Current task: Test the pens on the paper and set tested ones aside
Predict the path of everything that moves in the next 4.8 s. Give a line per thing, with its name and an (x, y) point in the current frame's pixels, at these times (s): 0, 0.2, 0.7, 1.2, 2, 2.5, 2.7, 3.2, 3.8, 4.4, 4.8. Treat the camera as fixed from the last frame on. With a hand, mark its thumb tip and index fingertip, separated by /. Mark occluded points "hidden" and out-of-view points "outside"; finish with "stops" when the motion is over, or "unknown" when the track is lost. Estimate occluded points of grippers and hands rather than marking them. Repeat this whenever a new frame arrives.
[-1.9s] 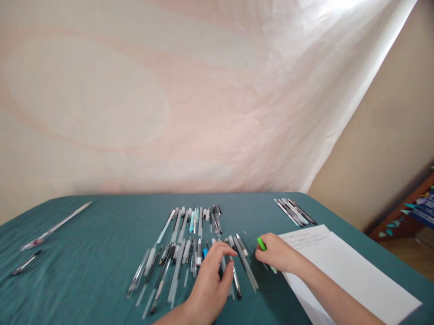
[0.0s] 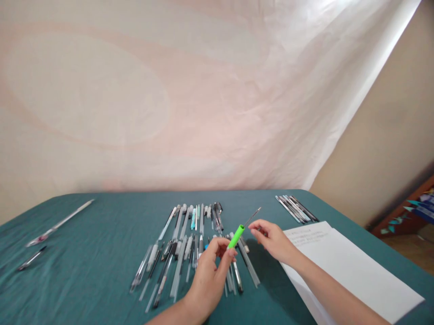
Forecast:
thin silver-tipped ink refill: (250, 218) (240, 210) (235, 208) (235, 211) (243, 214) (251, 220) (258, 228) (257, 227) (257, 226) (254, 229) (253, 222)
right hand: (252, 229)/(249, 230) (250, 239)/(244, 236) (250, 242)/(243, 238) (251, 246)/(244, 240) (252, 244)/(250, 246) (265, 217)/(258, 215) (276, 209)/(270, 208) (273, 215)/(269, 215) (267, 218)/(262, 218) (258, 224)/(254, 225) (254, 239)/(247, 231)

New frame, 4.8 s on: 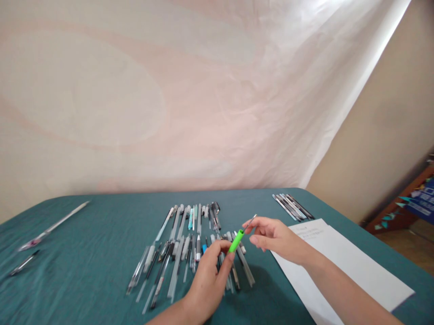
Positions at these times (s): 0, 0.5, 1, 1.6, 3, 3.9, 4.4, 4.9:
gray pen grip with white tip: hidden hidden (248, 242) (269, 204) (251, 218) (251, 219) (251, 220) (254, 222)
right hand: (250, 239)/(244, 231) (241, 242)/(240, 234) (254, 248)/(249, 240) (270, 206)/(265, 202) (249, 224)/(244, 219) (250, 223)/(245, 223) (248, 222)/(249, 228) (246, 225)/(245, 229)

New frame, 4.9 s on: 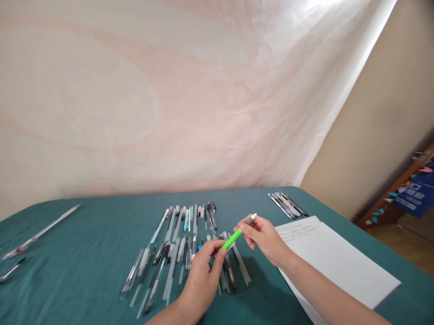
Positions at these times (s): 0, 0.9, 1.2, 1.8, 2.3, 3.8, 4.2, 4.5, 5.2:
green pen barrel: (231, 239) (231, 237) (232, 239) (230, 238) (230, 241) (230, 242) (240, 243) (246, 252) (244, 252)
left hand: (225, 250)/(231, 246) (224, 248)/(229, 242) (225, 249)/(229, 247) (222, 250)/(226, 249) (223, 254)/(225, 253) (222, 253)/(223, 254) (236, 271)/(238, 248) (246, 293)/(255, 273) (240, 287)/(251, 278)
right hand: (241, 225)/(240, 228) (245, 224)/(239, 220) (244, 223)/(243, 227) (245, 223)/(240, 221) (247, 220)/(240, 220) (248, 221)/(241, 222) (251, 215)/(245, 219) (247, 219)/(242, 224) (245, 221)/(241, 224)

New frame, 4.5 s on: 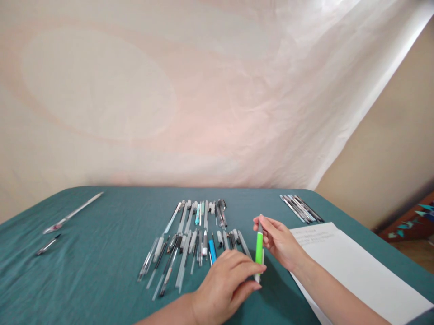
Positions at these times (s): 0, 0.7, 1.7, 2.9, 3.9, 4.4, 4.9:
green pen barrel: (259, 249) (257, 249) (303, 212) (363, 236) stops
gray pen grip with white tip: (260, 225) (260, 223) (281, 217) (340, 236) stops
left hand: (259, 289)/(269, 271) (254, 283)/(265, 275) (251, 271)/(256, 255) (249, 267)/(255, 261) (250, 268)/(255, 266) stops
right hand: (261, 218)/(255, 222) (260, 219)/(255, 221) (285, 216)/(281, 225) (338, 232)/(341, 241) stops

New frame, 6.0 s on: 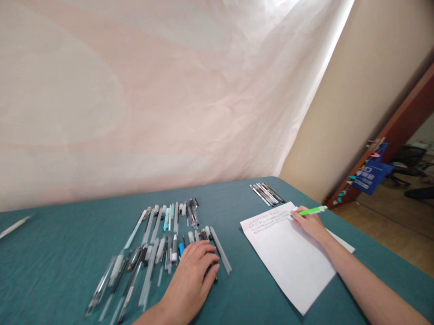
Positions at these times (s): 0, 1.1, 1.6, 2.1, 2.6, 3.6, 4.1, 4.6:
green pen barrel: (311, 211) (210, 264) (210, 263) (198, 241) (248, 194) (251, 200) stops
gray pen grip with white tip: (296, 215) (202, 235) (205, 232) (188, 218) (244, 187) (244, 193) stops
frosted translucent pen barrel: (221, 250) (221, 250) (221, 250) (221, 250) (221, 250) (221, 250) (225, 237) (222, 240)
left hand: (216, 266)/(222, 264) (228, 306)/(233, 282) (225, 295)/(230, 289) (216, 274)/(224, 264) (217, 274)/(221, 278) (203, 257)/(214, 258) (207, 261)/(218, 262) (208, 259)/(216, 261)
right hand: (293, 212)/(296, 219) (206, 245)/(210, 246) (207, 241)/(211, 243) (203, 240)/(204, 243) (250, 196)/(251, 199) (214, 249)/(213, 229) (229, 243)/(220, 227) (212, 234)/(213, 236)

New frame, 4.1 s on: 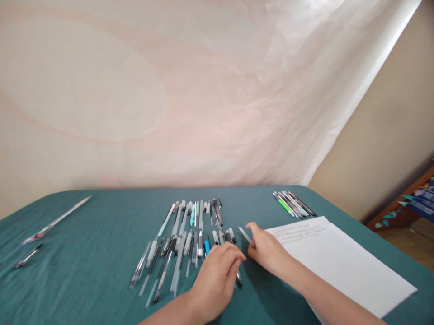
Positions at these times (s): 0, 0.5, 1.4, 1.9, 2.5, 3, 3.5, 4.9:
frosted translucent pen barrel: (250, 240) (249, 243) (220, 233) (201, 229) (206, 232) (212, 237) (212, 234) (210, 238)
thin black ink refill: hidden (243, 228) (268, 213) (243, 242) (243, 243) (239, 239) (223, 233) hidden
left hand: (239, 261)/(248, 264) (239, 259)/(247, 262) (235, 245)/(234, 238) (208, 225)/(215, 227) (216, 230)/(220, 232) (225, 236)/(225, 233) (220, 236)/(218, 230) (225, 240)/(221, 234)
right hand: (255, 247)/(246, 229) (242, 235)/(242, 236) (266, 212)/(262, 213) (250, 248)/(250, 254) (249, 246)/(249, 254) (249, 228)/(242, 227) (239, 242)/(232, 241) (243, 243)/(238, 242)

